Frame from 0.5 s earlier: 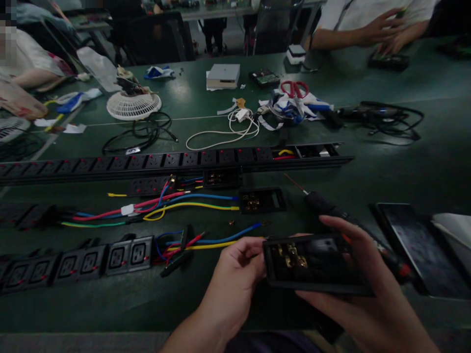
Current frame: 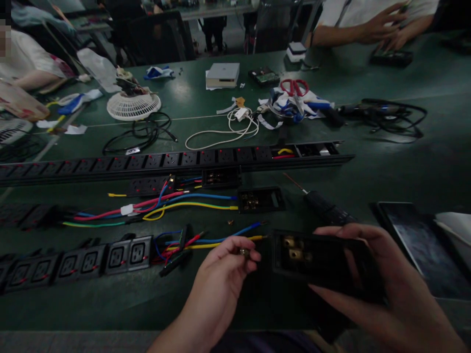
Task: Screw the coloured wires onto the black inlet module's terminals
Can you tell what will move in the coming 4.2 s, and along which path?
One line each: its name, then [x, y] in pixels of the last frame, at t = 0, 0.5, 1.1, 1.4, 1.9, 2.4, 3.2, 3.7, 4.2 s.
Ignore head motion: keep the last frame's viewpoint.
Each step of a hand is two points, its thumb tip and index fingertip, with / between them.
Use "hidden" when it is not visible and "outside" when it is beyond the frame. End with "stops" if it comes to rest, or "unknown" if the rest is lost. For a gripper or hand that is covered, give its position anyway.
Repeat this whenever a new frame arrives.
black inlet module: [324, 263] [306, 237] [295, 241] [294, 241] stops
blue and yellow wire pair: [215, 241] [206, 244] [207, 245] [207, 245] [208, 246] [205, 246] [205, 246] [230, 245] [230, 245]
left hand: [249, 256]/[253, 246] [249, 240]/[253, 239] [251, 247]/[258, 252] [252, 250]/[254, 255] [250, 245]/[254, 253] [249, 243]/[254, 239] [251, 249]/[254, 244] [215, 236]/[225, 237] [346, 328]/[315, 297]
right hand: [312, 275]/[330, 237] [310, 248]/[316, 216] [312, 248]/[291, 222] [311, 253]/[287, 225] [305, 255]/[286, 228] [304, 256]/[283, 228] [304, 264]/[286, 223] unknown

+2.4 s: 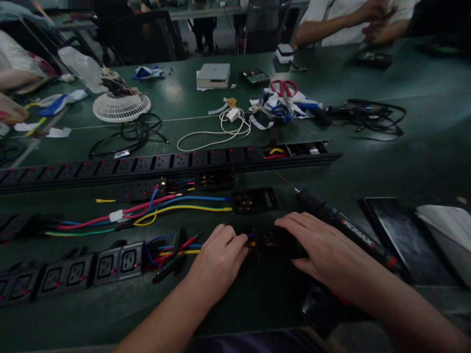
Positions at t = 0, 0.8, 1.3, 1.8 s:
blue and yellow wire pair: [199, 249] [199, 250] [224, 247] [224, 247]
left hand: [244, 244]/[248, 240] [245, 250]/[248, 244] [208, 239]/[218, 240] [338, 322]/[309, 294]

